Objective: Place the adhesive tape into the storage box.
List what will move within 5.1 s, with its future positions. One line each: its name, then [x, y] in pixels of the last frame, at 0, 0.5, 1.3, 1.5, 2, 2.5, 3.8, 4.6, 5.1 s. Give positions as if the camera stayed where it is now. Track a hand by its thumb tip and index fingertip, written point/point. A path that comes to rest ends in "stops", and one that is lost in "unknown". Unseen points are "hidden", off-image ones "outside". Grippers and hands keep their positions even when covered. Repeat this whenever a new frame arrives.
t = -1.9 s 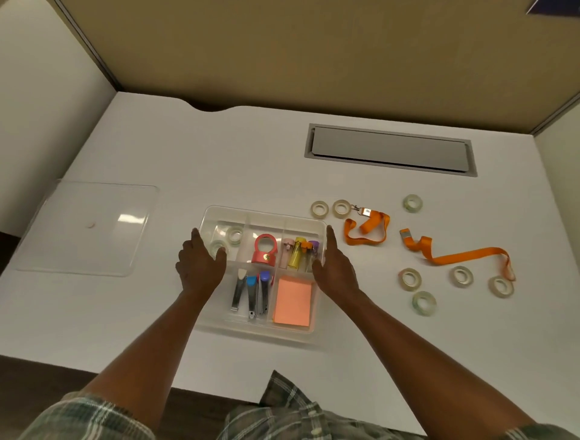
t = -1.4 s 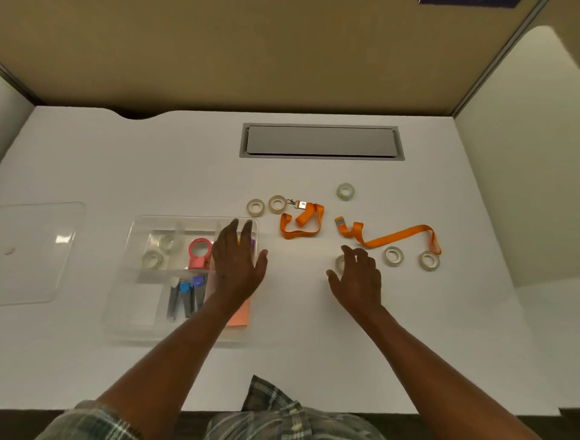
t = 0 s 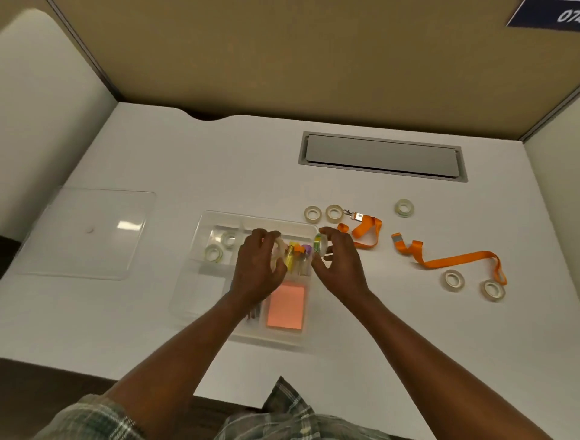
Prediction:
beige tape roll: [277, 251] [211, 248] [215, 253] [215, 253] [215, 253] [215, 253] hidden hidden hidden
greenish clear tape roll: [320, 245] [224, 237] [224, 239] [224, 239] [224, 239] [224, 239] hidden hidden hidden
beige tape roll: [313, 214] [313, 214] [313, 214] [313, 214] [313, 214] [309, 201] hidden hidden hidden
beige tape roll: [334, 213] [334, 213] [334, 213] [334, 213] [334, 213] [326, 196] [216, 237] hidden hidden
left hand: [281, 262]/[277, 237] [216, 257]/[205, 241] [276, 245]/[267, 230] [314, 239]/[301, 228] [324, 227]/[312, 228] [310, 213]/[309, 209] [215, 256]/[219, 251] [314, 255]/[315, 250] [381, 278]/[380, 271]
right hand: [311, 255]/[322, 232] [223, 246]/[223, 225] [289, 228]/[292, 217] [325, 225]/[328, 217] [330, 228]/[333, 232] [322, 209]/[322, 197] [219, 245]/[212, 225] [323, 253]/[320, 237] [428, 284]/[441, 262]

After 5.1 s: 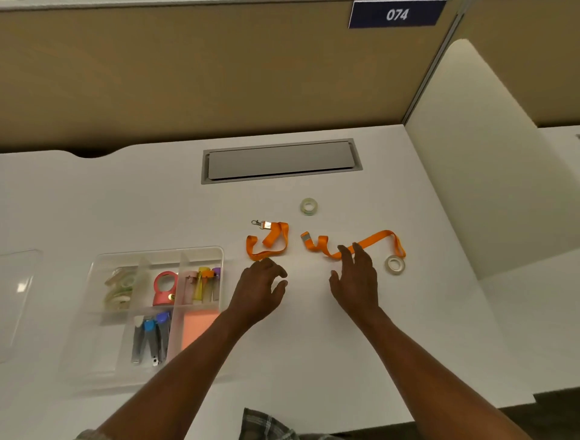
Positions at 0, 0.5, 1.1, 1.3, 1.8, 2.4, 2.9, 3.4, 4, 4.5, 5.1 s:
whitish tape roll: [348, 268] [334, 272] [320, 284] [313, 286] [266, 285] [158, 288] [102, 293] hidden hidden hidden hidden
beige tape roll: [394, 265] [394, 265] [394, 265] [392, 265] [342, 269] [195, 266] [115, 279] [116, 275] hidden hidden hidden
greenish clear tape roll: [309, 206] [309, 206] [309, 206] [309, 206] [309, 206] [309, 206] [309, 206] [309, 206] [309, 206] [309, 206] [245, 254]
left hand: [286, 283]/[286, 276] [328, 293]/[322, 261] [331, 295]/[322, 267] [324, 296]/[314, 267] [280, 294]/[264, 271] [162, 295]/[148, 273] [106, 303]/[91, 286] [126, 298]/[111, 282] [243, 296]/[224, 262] [245, 296]/[225, 265] [238, 288]/[215, 258]
right hand: [337, 276]/[345, 251] [328, 268]/[336, 268] [378, 275]/[392, 263] [382, 282]/[393, 272] [329, 270]/[339, 268] [182, 277]/[190, 253] [114, 287]/[113, 265] [138, 277]/[138, 253] [283, 247]/[290, 228] [307, 222]/[311, 209] [245, 259]/[250, 259]

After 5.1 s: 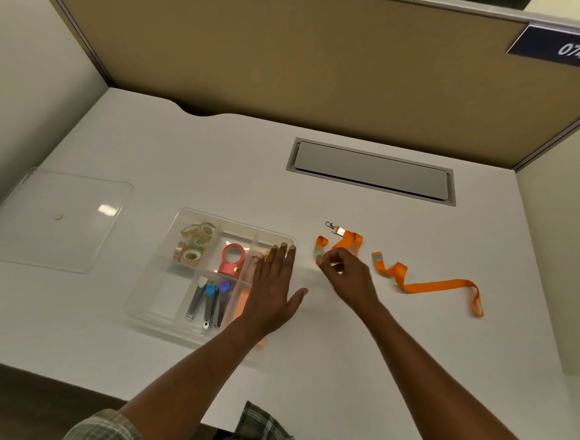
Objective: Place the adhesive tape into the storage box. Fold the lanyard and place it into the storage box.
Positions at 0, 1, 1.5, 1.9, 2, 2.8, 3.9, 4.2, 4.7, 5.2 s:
orange lanyard with metal clip: [344, 241] [344, 241] [344, 241] [344, 241] [344, 241] [361, 185] [321, 160] [290, 204] [333, 258] [376, 176]
left hand: [305, 287]/[291, 249] [187, 249]/[176, 224] [172, 247]/[154, 226] [169, 245]/[148, 221] [175, 246]/[156, 221] [364, 183]/[361, 137] outside [300, 49]/outside [358, 175]/[369, 208] [359, 213]/[363, 241]
right hand: [320, 261]/[324, 262] [258, 284]/[279, 259] [243, 275]/[270, 253] [267, 266]/[286, 253] [293, 269]/[304, 260] [368, 180]/[372, 167] [373, 261]/[361, 259] [360, 240]/[342, 268] [366, 195]/[334, 199] [416, 131]/[395, 101]

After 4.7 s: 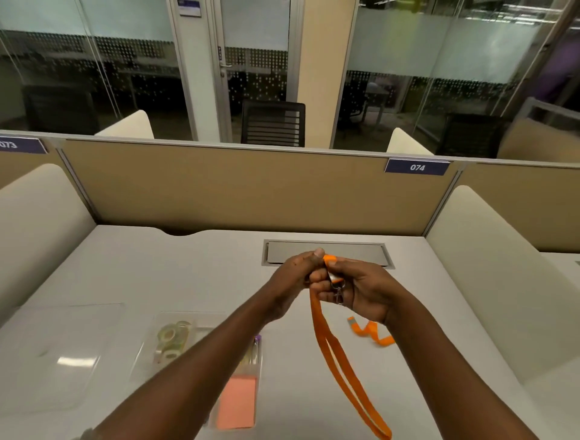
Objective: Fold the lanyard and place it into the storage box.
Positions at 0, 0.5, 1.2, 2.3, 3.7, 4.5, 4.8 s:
orange lanyard with metal clip: [320, 313] [333, 252] [310, 268] [321, 270] [169, 370] [153, 382] [147, 386]
left hand: [323, 250]/[334, 267] [329, 272]/[336, 290] [301, 245]/[321, 260] [311, 287]/[323, 305] [151, 368]/[159, 365] [156, 379]/[156, 371] [201, 357]/[199, 349]
right hand: [330, 260]/[313, 266] [345, 223]/[331, 211] [327, 273]/[317, 289] [330, 261]/[312, 260] [174, 364]/[170, 366] [174, 372]/[171, 364] [217, 358]/[211, 354]

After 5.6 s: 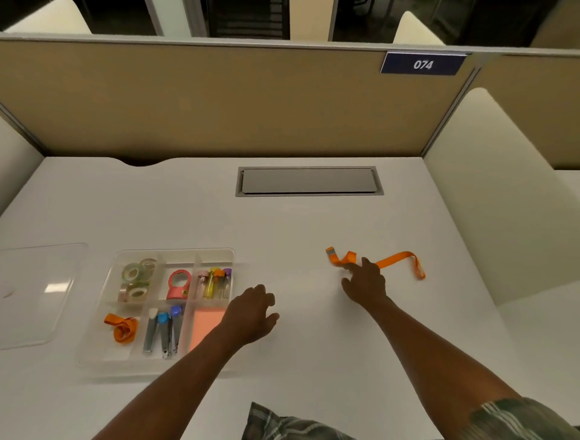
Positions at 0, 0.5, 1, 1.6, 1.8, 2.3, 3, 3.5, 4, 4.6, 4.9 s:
orange lanyard with metal clip: [381, 263] [326, 243] [313, 177] [291, 187] [287, 182] [287, 172] [275, 190] [284, 178] [250, 182] [233, 190] [190, 217]
left hand: [279, 311]/[273, 299] [326, 237]/[323, 205] [289, 156]/[301, 155] [274, 159]/[288, 157] [260, 155]/[275, 156] [289, 174]/[289, 176] [261, 186]/[267, 198] [272, 180]/[279, 206] [201, 149]/[222, 151] [211, 218]/[222, 227] [136, 201]/[147, 214]
right hand: [346, 279]/[347, 265] [327, 228]/[328, 217] [323, 181]/[316, 184] [288, 168]/[266, 162] [282, 170]/[263, 170] [297, 149]/[285, 151] [285, 187]/[274, 207] [288, 149]/[274, 144] [252, 189]/[239, 211] [216, 170]/[205, 168] [177, 216]/[182, 231]

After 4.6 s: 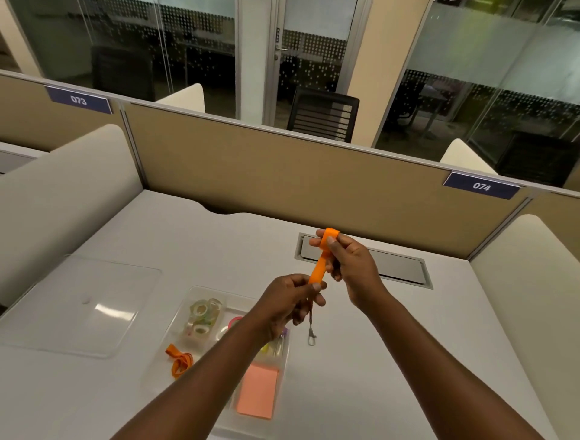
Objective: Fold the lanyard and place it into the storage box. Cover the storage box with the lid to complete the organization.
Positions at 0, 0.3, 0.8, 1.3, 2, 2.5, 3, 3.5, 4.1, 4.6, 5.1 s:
orange lanyard with metal clip: [323, 259] [284, 273] [227, 304] [200, 323] [189, 351] [243, 377] stops
clear plastic lid: [86, 302] [86, 302] [86, 302] [86, 302] [86, 302] [86, 302] [98, 312] [215, 219] [316, 309] [300, 357] [302, 355]
clear compartment storage box: [223, 354] [223, 354] [223, 354] [223, 354] [223, 354] [223, 354] [224, 354] [285, 359] [321, 374] [311, 372] [304, 364]
left hand: [317, 281]/[321, 290] [261, 253]/[266, 265] [214, 296]/[219, 305] [187, 314]/[195, 314] [183, 352]/[177, 335] [122, 351]/[114, 345] [119, 363]/[124, 350] [199, 249]/[183, 259] [269, 322]/[261, 341] [234, 377]/[236, 374] [233, 374]/[237, 367]
right hand: [328, 242]/[316, 238] [285, 271]/[280, 285] [210, 291]/[207, 298] [188, 313]/[182, 316] [223, 347]/[223, 336] [278, 359]/[296, 336] [291, 364]/[292, 363] [347, 372]/[348, 368] [386, 335]/[376, 340] [369, 374]/[367, 364] [366, 375]/[367, 362]

